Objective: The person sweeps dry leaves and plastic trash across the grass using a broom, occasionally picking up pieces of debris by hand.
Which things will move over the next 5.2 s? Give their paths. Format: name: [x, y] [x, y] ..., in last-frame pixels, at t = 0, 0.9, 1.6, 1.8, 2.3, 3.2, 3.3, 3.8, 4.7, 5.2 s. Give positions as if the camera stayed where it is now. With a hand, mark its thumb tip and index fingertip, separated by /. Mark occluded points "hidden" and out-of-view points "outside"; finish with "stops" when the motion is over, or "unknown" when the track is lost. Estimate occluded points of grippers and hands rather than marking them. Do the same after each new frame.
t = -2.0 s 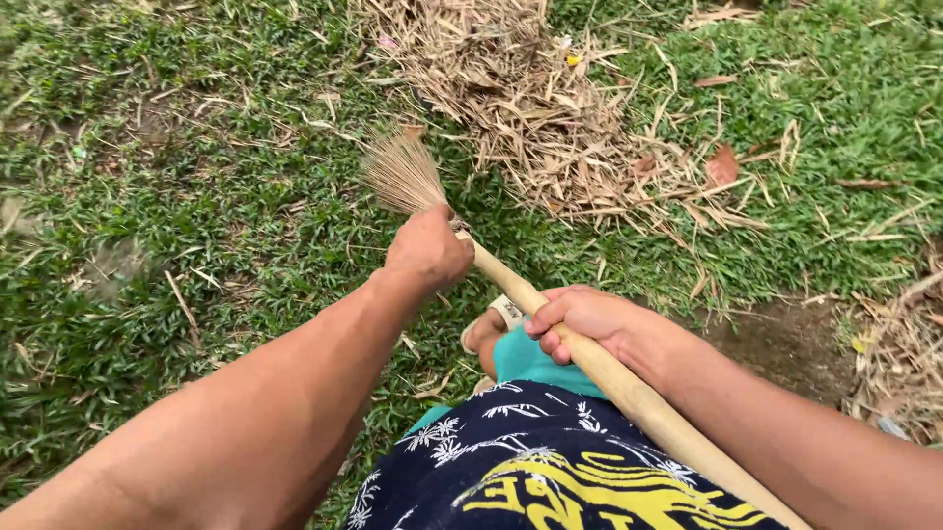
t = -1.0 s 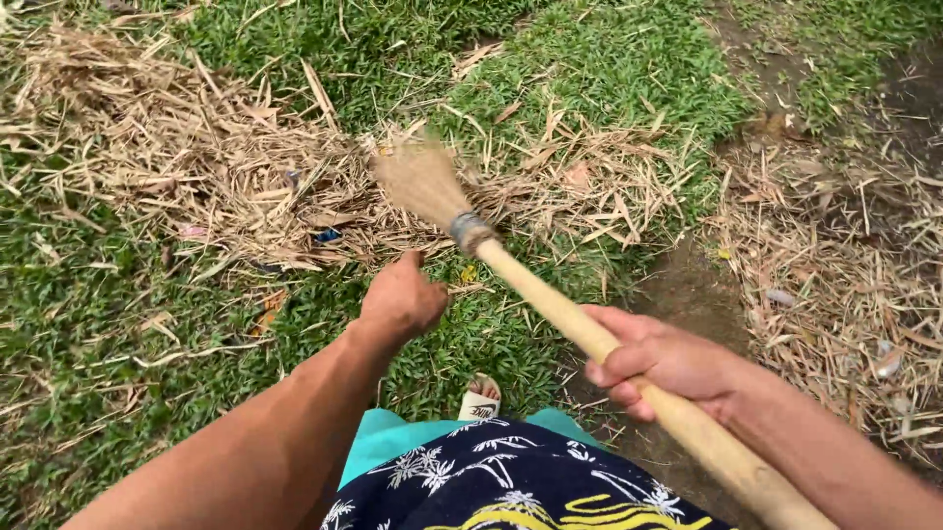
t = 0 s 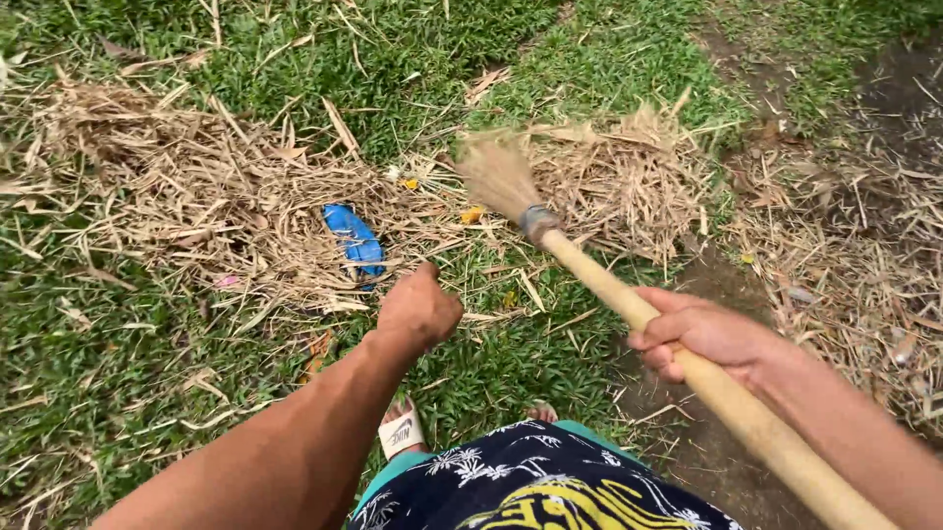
stick broom with wooden handle: [637, 312] [687, 325] [509, 350] [582, 335] [441, 409] [585, 439] [636, 437] [710, 418] [471, 336] [161, 445]
blue plastic bag: [355, 240] [355, 240] [343, 228] [433, 158] [500, 124] stops
pile of dry leaves: [324, 199] [324, 199] [277, 214] [344, 208] [424, 190] [424, 190] [424, 190] [424, 190] [284, 203] [381, 193]
small white wrapper: hidden hidden [316, 293] [453, 248] [589, 204] stops
left hand: [448, 296]/[428, 274] [418, 296]/[406, 277] [310, 354]/[298, 329] [334, 344]/[319, 324] [355, 350]/[332, 331] [505, 361]/[475, 333] [501, 366]/[466, 334] [473, 362]/[449, 336] [111, 370]/[97, 347] [54, 379]/[39, 363]
right hand: [644, 336]/[627, 291] [667, 334]/[653, 310] [501, 363]/[486, 345] [566, 350]/[556, 325] [443, 432]/[424, 386] [605, 475]/[584, 422] [638, 459]/[617, 424] [708, 451]/[705, 406] [456, 352]/[459, 341] [142, 490]/[165, 423]

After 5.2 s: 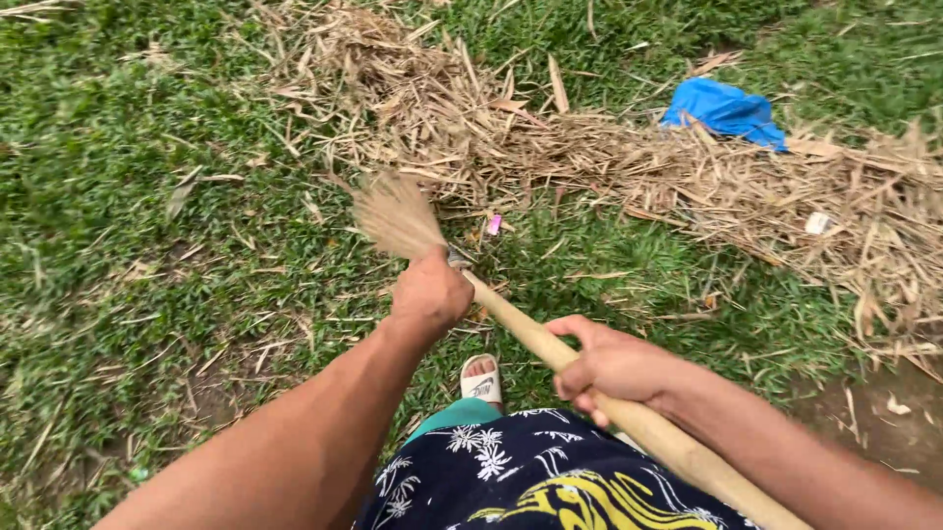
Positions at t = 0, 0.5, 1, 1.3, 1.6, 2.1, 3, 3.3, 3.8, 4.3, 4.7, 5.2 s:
stick broom with wooden handle: [557, 355] [703, 341] [512, 368] [642, 349] [706, 385] [636, 467] [559, 456] [458, 335] [630, 272] [471, 262] [727, 301] [748, 385]
pile of dry leaves: [604, 159] [604, 159] [604, 159] [604, 159] [604, 159] [604, 159] [604, 159] [604, 159] [511, 102] [537, 80] [617, 106] [672, 147]
small pink wrapper: [494, 224] [623, 214] [684, 225] stops
left hand: [464, 272]/[439, 254] [445, 284]/[428, 267] [420, 287]/[399, 278] [403, 311]/[385, 298] [452, 333]/[428, 320] [455, 505]/[420, 481] [457, 402]/[424, 380] [352, 304]/[329, 283] [315, 203]/[307, 193] [362, 204]/[348, 196] [420, 214]/[409, 209] [591, 208]/[575, 198]
right hand: [561, 389]/[543, 336] [684, 351]/[677, 330] [525, 401]/[504, 353] [631, 361]/[614, 340] [712, 421]/[687, 366] [611, 477]/[587, 443] [572, 500]/[534, 428] [427, 344]/[417, 313] [612, 282]/[616, 273] [459, 268]/[449, 258] [700, 285]/[698, 291] [744, 375]/[731, 378]

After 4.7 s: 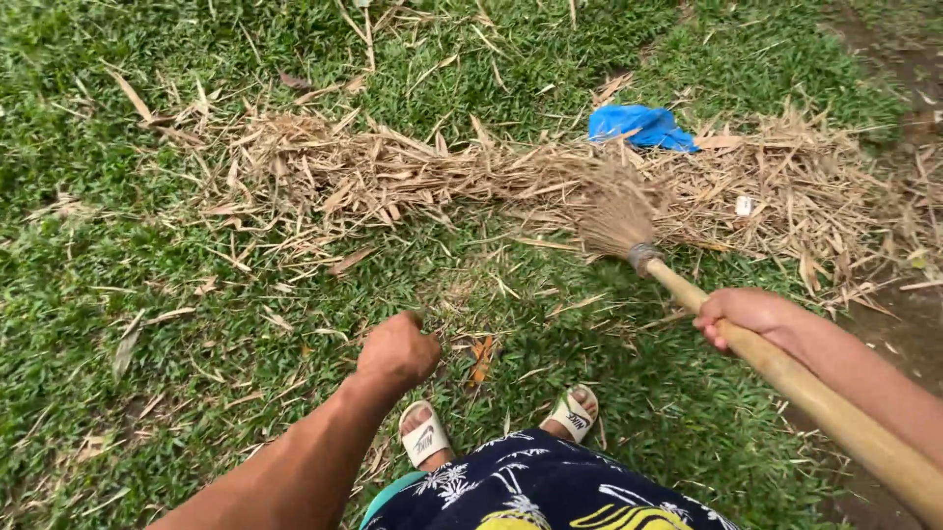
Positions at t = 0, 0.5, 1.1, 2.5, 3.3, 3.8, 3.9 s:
stick broom with wooden handle: [725, 328] [771, 402] [832, 316] outside outside outside outside
blue plastic bag: [638, 127] [638, 127] [638, 127] [890, 27] outside outside outside
pile of dry leaves: [575, 180] [609, 178] [609, 178] [925, 71] outside outside outside
left hand: [430, 338]/[414, 332] [590, 286]/[567, 276] [683, 229]/[653, 222] [841, 99]/[809, 101] outside/[939, 110] outside outside
right hand: [697, 319]/[696, 324] [764, 394]/[754, 400] [834, 341]/[827, 338] outside outside outside outside

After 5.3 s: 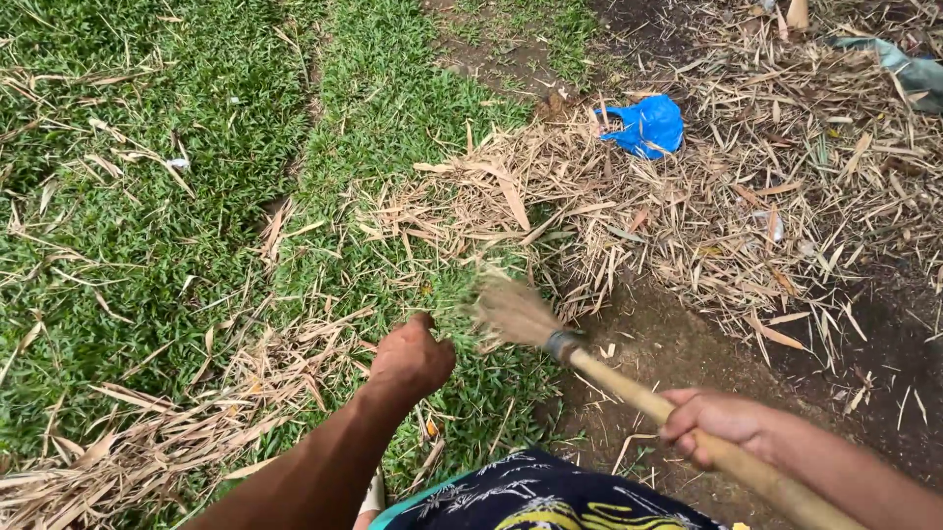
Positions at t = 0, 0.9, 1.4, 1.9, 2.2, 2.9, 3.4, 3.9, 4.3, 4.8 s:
stick broom with wooden handle: [666, 414] [779, 415] [755, 393] [606, 255] [740, 139] [681, 140] [921, 108] [851, 156] outside [921, 136]
pile of dry leaves: [604, 184] [604, 184] [604, 184] [604, 184] [628, 38] [709, 13] [789, 43] outside [853, 14] outside
left hand: [445, 343]/[422, 319] [461, 357]/[442, 335] [535, 317]/[510, 300] [517, 211]/[493, 204] [527, 119]/[510, 123] [601, 69]/[584, 85] [718, 59]/[691, 69] [768, 48]/[736, 55] [803, 7]/[768, 14] [853, 32]/[816, 39]
right hand: [662, 440]/[644, 418] [786, 441]/[773, 415] [742, 401]/[727, 361] [567, 246]/[548, 241] [709, 128]/[700, 132] [698, 141]/[672, 147] [916, 105]/[887, 114] [825, 153]/[823, 154] outside outside/[901, 143]

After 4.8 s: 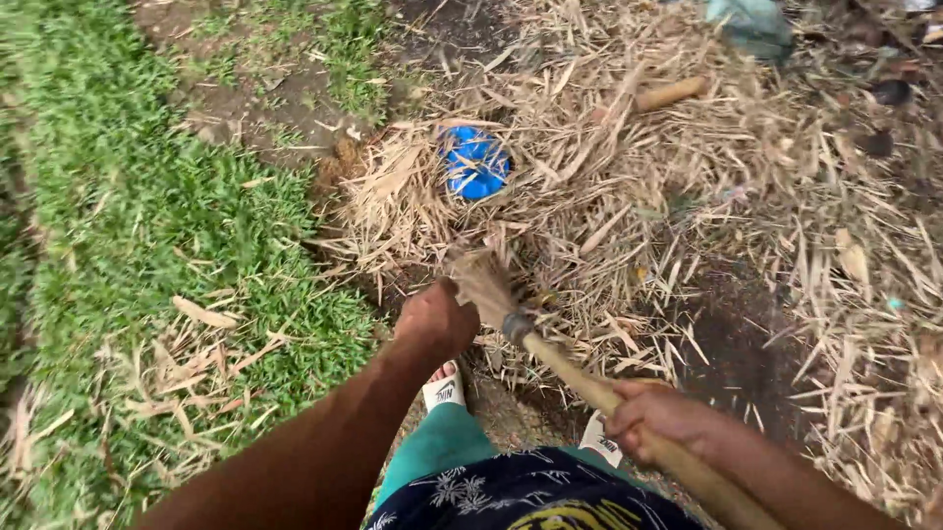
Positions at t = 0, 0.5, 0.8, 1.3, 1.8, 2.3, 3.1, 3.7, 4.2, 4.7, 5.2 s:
stick broom with wooden handle: [607, 400] [846, 358] [815, 447] [923, 383] [816, 431] [623, 336] [620, 176] [730, 146] [765, 216] [822, 138] [716, 214]
blue plastic bag: [473, 162] [473, 162] [473, 162] [473, 162] [473, 162] [473, 162] [523, 115] [710, 47] [710, 47] outside outside
pile of dry leaves: [589, 169] [698, 210] [823, 255] [779, 212] [633, 168] [633, 168] [575, 125] [727, 79] [739, 99] [800, 50] [649, 98]
left hand: [470, 308]/[447, 289] [591, 407]/[554, 385] [680, 425]/[628, 401] [684, 443]/[636, 412] [671, 400]/[625, 375] [501, 340]/[470, 329] [486, 216]/[457, 218] [586, 180]/[556, 177] [599, 187]/[574, 178] [622, 159]/[595, 153] [579, 172]/[551, 171]
right hand: [615, 430]/[598, 386] [821, 351]/[809, 337] [829, 483]/[788, 434] [910, 393]/[897, 385] [824, 456]/[770, 405] [630, 359]/[586, 320] [601, 171]/[603, 171] [727, 156]/[706, 145] [754, 218]/[748, 223] [824, 148]/[804, 142] [696, 215]/[685, 214]

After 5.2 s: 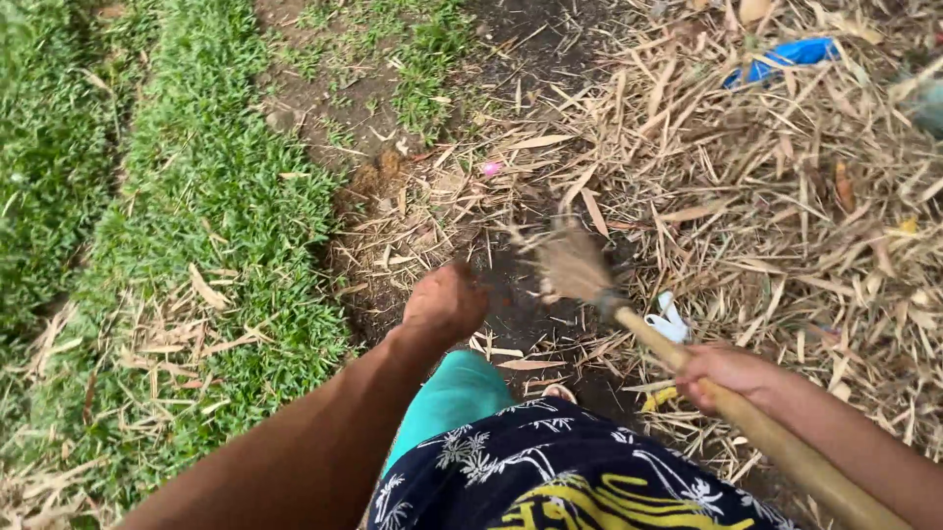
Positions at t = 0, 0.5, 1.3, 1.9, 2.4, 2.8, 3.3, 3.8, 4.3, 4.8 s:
stick broom with wooden handle: [707, 384] [674, 290] [540, 174] [468, 200] [704, 151] [553, 188] [681, 140] [436, 47] [506, 88] [431, 60]
pile of dry leaves: [766, 191] [766, 191] [766, 191] [766, 191] [751, 140] [697, 89] stops
small pink wrapper: [491, 168] [491, 168] [491, 168] [491, 168] [673, 42] [631, 129] stops
left hand: [484, 288]/[462, 271] [465, 265]/[443, 255] [298, 192]/[287, 189] [331, 153]/[323, 148] [411, 110]/[406, 108] [446, 120]/[431, 120] [449, 118]/[442, 114] [382, 97]/[359, 102] [302, 60]/[299, 66] [329, 36]/[329, 39]
right hand: [675, 377]/[669, 366] [655, 299]/[643, 273] [516, 188]/[518, 185] [444, 200]/[444, 197] [696, 162]/[704, 160] [543, 191]/[537, 189] [669, 149]/[670, 132] [426, 48]/[408, 53] [488, 87]/[490, 92] [420, 60]/[419, 68]

